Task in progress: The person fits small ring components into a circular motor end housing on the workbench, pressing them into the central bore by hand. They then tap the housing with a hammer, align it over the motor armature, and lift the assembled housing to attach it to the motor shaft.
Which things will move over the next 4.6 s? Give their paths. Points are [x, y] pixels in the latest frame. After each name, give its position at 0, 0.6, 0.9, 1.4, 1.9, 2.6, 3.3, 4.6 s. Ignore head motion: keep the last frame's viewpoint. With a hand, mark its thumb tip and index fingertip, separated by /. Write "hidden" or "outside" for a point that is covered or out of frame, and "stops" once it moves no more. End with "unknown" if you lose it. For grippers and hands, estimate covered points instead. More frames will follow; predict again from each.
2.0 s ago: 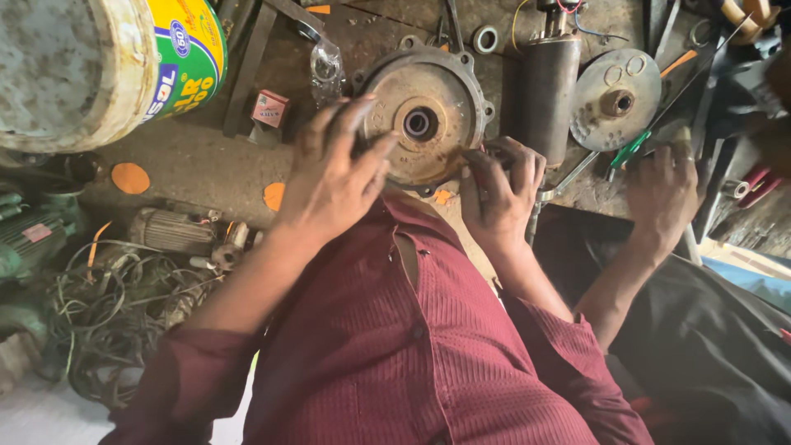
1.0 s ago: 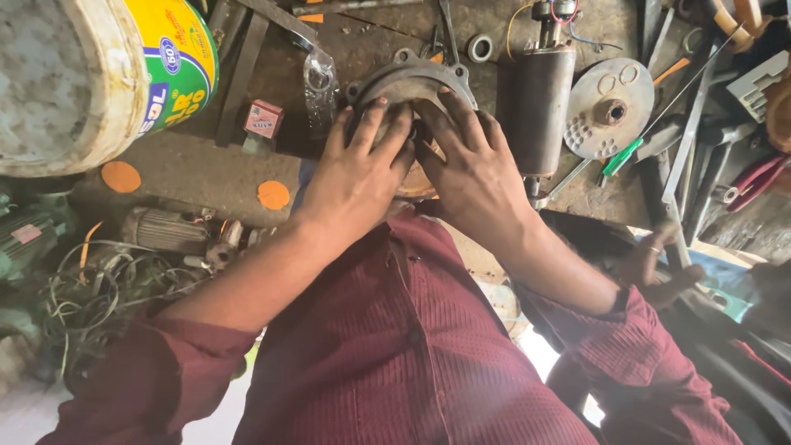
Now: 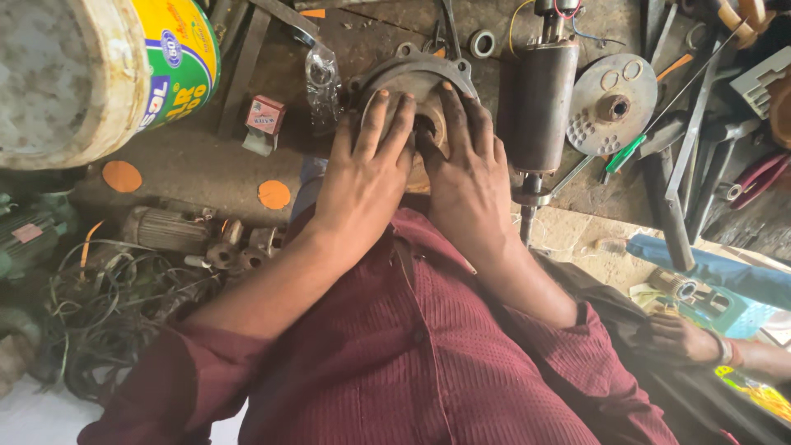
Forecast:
left hand: [394, 169]/[399, 137] [392, 179]/[406, 136] [397, 157]/[400, 133] [407, 197]/[410, 131] [407, 132]/[425, 32] [401, 122]/[418, 18] [400, 116]/[423, 22] [423, 205]/[406, 120]
right hand: [440, 171]/[420, 126] [445, 201]/[466, 163] [453, 207]/[468, 176] [455, 208]/[470, 176] [455, 209]/[469, 172] [480, 198]/[496, 166] [463, 211]/[474, 180] [474, 213]/[486, 185]

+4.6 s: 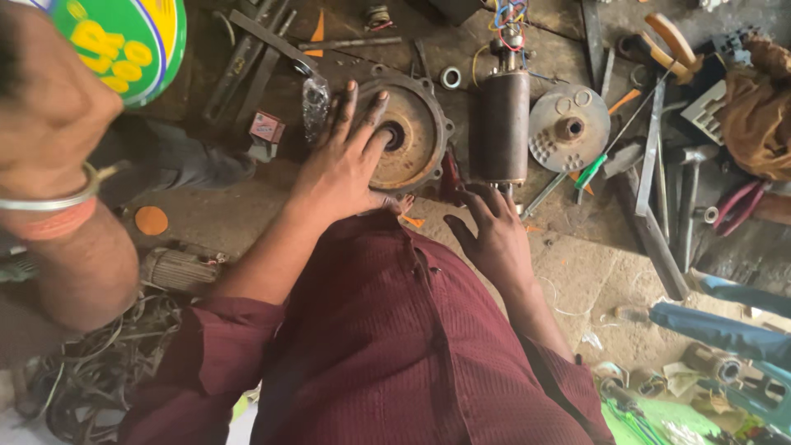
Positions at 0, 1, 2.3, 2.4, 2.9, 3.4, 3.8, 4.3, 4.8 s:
long red-handled screwdriver: [449, 163] [488, 175] [462, 141] [479, 169] [458, 150] [469, 157] [545, 243] [537, 206] [475, 121]
left hand: [400, 210]/[383, 132] [368, 172]/[368, 137] [372, 178]/[368, 119] [373, 177]/[368, 117] [370, 181]/[368, 115] [373, 180]/[376, 130] [403, 187]/[386, 148] [392, 185]/[390, 122] [395, 174]/[380, 107]
right hand: [448, 219]/[458, 192] [486, 221]/[503, 194] [414, 146]/[422, 128] [415, 146]/[420, 131] [413, 136]/[425, 120] [410, 148]/[423, 132] [501, 221]/[513, 212] [472, 195]/[483, 179] [408, 129]/[415, 111]

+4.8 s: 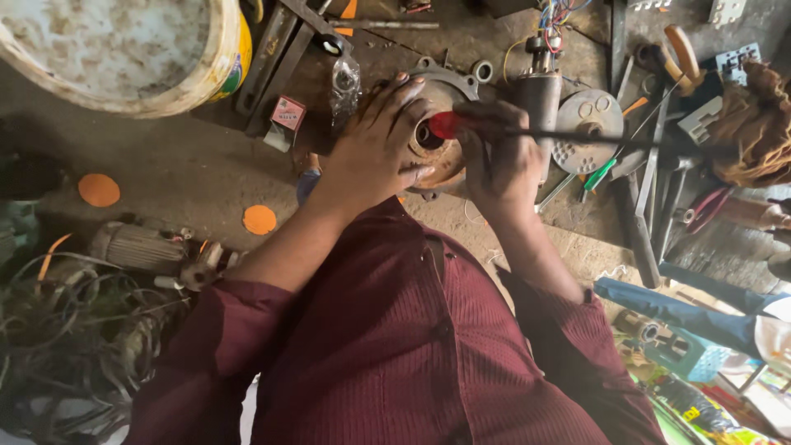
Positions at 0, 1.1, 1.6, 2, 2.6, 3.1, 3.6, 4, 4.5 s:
long red-handled screwdriver: [531, 132] [504, 131] [556, 123] [543, 205] [551, 138] [551, 132] [560, 126] stops
left hand: [428, 171]/[423, 103] [415, 172]/[401, 112] [426, 171]/[428, 128] [444, 165]/[417, 136] [427, 159]/[412, 119] [422, 174]/[417, 145] [407, 166]/[404, 136] [391, 192]/[400, 136] [396, 208]/[400, 140]
right hand: [456, 131]/[469, 115] [446, 137]/[466, 113] [503, 119]/[513, 107] [518, 215]/[525, 205] [552, 168]/[563, 144] [549, 164]/[559, 138] [569, 156]/[580, 132] [431, 179]/[441, 159] [442, 219]/[456, 208]

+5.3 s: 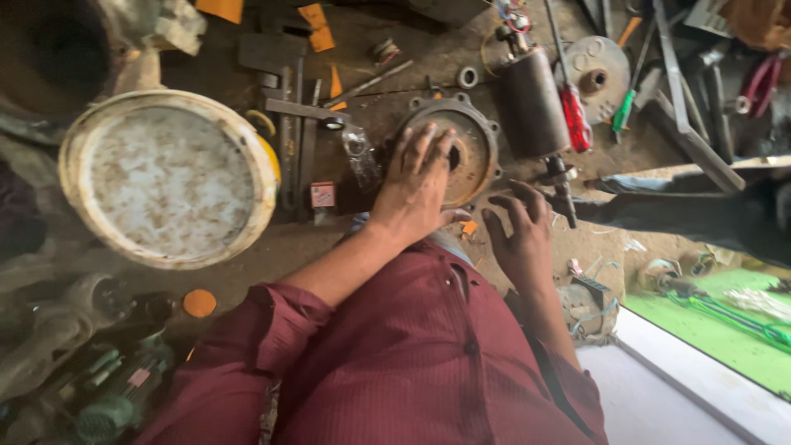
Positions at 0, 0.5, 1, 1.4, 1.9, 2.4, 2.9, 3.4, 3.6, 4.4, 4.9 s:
round metal motor end housing: [450, 153] [446, 153] [446, 153] [446, 153] [446, 153] [446, 153] [446, 153] [436, 154] [442, 144] [477, 145] [490, 143]
left hand: [466, 219]/[441, 151] [356, 200]/[351, 181] [339, 145]/[326, 122] [294, 125]/[295, 87] [295, 119]/[316, 76] [290, 138]/[278, 130] [323, 163]/[321, 153] [403, 202]/[390, 177] [403, 197]/[392, 176] [466, 166]/[480, 140] [485, 139]/[480, 143]
right hand: [487, 214]/[495, 199] [503, 233]/[511, 221] [516, 216]/[522, 202] [554, 211]/[559, 197] [616, 186]/[618, 176] [597, 182]/[598, 169] [514, 175]/[511, 151] [464, 204]/[466, 156] [471, 190]/[477, 153] [512, 134]/[508, 121] [572, 179]/[564, 166]

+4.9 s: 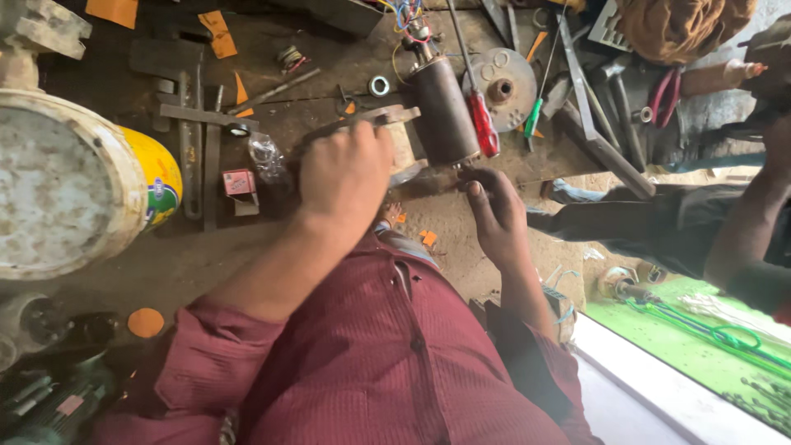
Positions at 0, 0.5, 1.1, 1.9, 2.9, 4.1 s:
round metal motor end housing: [371, 148] [372, 148] [374, 143] [373, 145] [370, 128] [357, 110]
cylindrical motor armature with shaft: [444, 112] [440, 109] [439, 107] [455, 108] [456, 121] [564, 217]
left hand: [377, 145]/[373, 149] [358, 140]/[357, 145] [374, 201]/[366, 160] [379, 180]/[377, 176] [385, 178]/[366, 165] [365, 118]/[346, 99]
right hand: [472, 185]/[467, 173] [486, 191]/[483, 182] [482, 157]/[459, 141] [450, 136]/[437, 145] [459, 145]/[439, 151] [550, 244]/[560, 184]

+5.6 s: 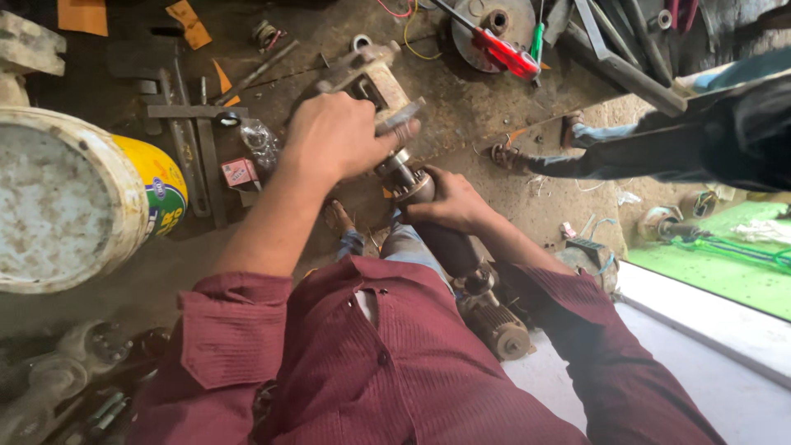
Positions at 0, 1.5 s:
cylindrical motor armature with shaft: [442, 235] [426, 214]
left hand: [413, 136]/[354, 139] [369, 78]/[341, 50]
right hand: [407, 216]/[416, 170] [390, 195]/[394, 160]

